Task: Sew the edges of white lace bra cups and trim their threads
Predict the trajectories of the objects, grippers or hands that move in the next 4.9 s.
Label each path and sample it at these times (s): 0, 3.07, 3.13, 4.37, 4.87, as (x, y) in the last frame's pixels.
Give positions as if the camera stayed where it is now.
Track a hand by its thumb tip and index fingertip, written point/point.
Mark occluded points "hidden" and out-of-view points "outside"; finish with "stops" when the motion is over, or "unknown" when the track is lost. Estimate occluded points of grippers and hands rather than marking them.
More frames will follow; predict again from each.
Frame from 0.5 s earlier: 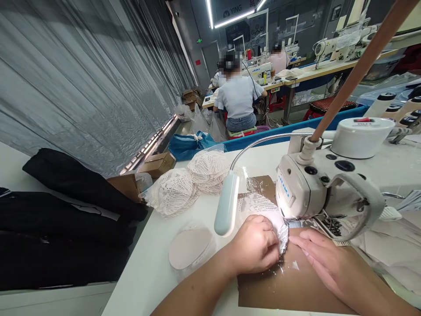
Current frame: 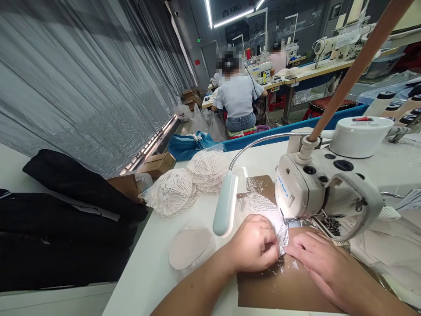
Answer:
left hand: (275, 249)/(275, 252) (146, 188)/(145, 183) (150, 191)/(149, 184) (283, 241)/(276, 243) (281, 239)/(279, 243)
right hand: (309, 258)/(284, 253) (305, 247)/(292, 238) (308, 245)/(292, 237) (312, 255)/(295, 256) (313, 249)/(292, 238)

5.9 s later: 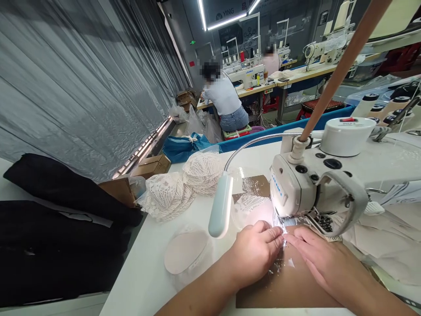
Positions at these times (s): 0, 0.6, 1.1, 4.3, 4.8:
white lace bra cup: (261, 214) (258, 210) (260, 210) (236, 209) (236, 209)
white lace bra cup: (187, 253) (187, 253) (187, 253) hidden (280, 267)
left hand: (282, 247)/(286, 241) (279, 243)/(284, 232) (276, 235)/(272, 236) unknown
right hand: (309, 247)/(285, 238) (310, 239)/(286, 226) (298, 240)/(288, 230) (308, 251)/(302, 249) (301, 267)/(321, 286)

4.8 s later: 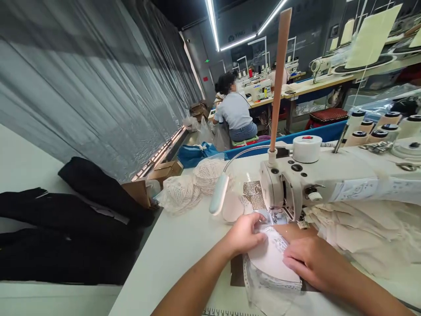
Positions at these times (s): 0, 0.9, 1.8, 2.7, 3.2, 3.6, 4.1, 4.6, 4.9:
white lace bra cup: (271, 261) (273, 261) (264, 249) (264, 250) (262, 251) (263, 249) (264, 247) (265, 243) (264, 236)
left hand: (264, 239)/(267, 225) (275, 252)/(274, 226) (276, 256)/(272, 238) (273, 246)/(274, 230) (268, 240)/(278, 236) (271, 241)/(276, 230) (271, 237)/(276, 226) (270, 237)/(275, 225) (267, 233)/(272, 222)
right hand: (285, 256)/(301, 273) (287, 240)/(277, 230) (292, 234)/(279, 228) (295, 242)/(276, 231) (296, 246)/(276, 232) (294, 240)/(276, 230) (293, 234)/(280, 228) (295, 243)/(277, 231) (293, 238)/(276, 227)

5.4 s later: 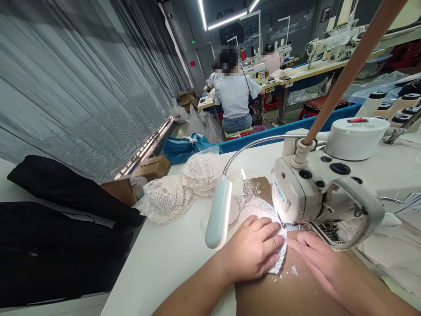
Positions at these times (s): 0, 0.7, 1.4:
white lace bra cup: (268, 232) (266, 231) (263, 224)
left hand: (282, 256)/(285, 240) (282, 254)/(287, 236) (288, 259)/(283, 230)
right hand: (310, 252)/(285, 239) (316, 249)/(289, 236) (316, 259)/(291, 255)

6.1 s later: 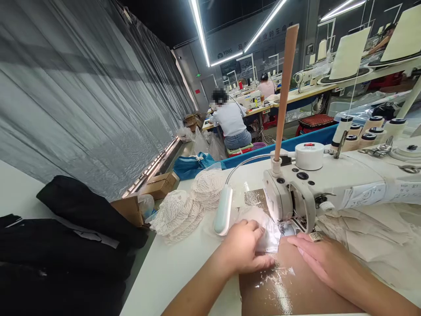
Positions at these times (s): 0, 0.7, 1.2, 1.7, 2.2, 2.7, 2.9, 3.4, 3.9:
white lace bra cup: (262, 230) (268, 244) (265, 244) (274, 251) (280, 255) (271, 248) (268, 245) (267, 245) (263, 239)
left hand: (278, 269)/(267, 236) (268, 271)/(276, 268) (267, 235)/(257, 246) (276, 273)/(281, 263) (288, 287)/(280, 266) (286, 277)/(281, 266) (285, 272)/(280, 272) (288, 270)/(288, 255) (285, 264)/(286, 242)
right hand: (303, 247)/(286, 244) (302, 250)/(288, 253) (289, 262)/(284, 241) (297, 262)/(290, 268) (314, 283)/(337, 301) (307, 261)/(290, 248) (304, 259)/(285, 247) (305, 268)/(307, 280) (307, 262)/(294, 263)

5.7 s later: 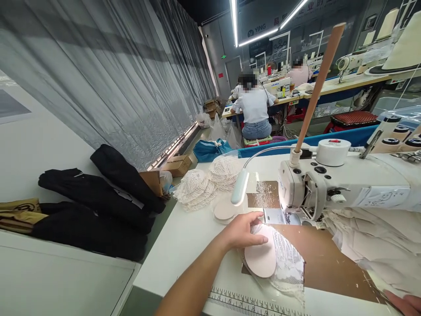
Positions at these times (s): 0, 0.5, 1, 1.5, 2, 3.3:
white lace bra cup: (271, 261) (272, 266) (272, 273) (274, 279) (277, 266) (282, 280)
black thread snips: hidden hidden (291, 247) (287, 251) (304, 251) (292, 254)
left hand: (268, 244)/(263, 213) (273, 245)/(272, 242) (277, 250)/(276, 257) (280, 257)/(286, 253) (247, 233)/(251, 231) (289, 258)/(271, 263)

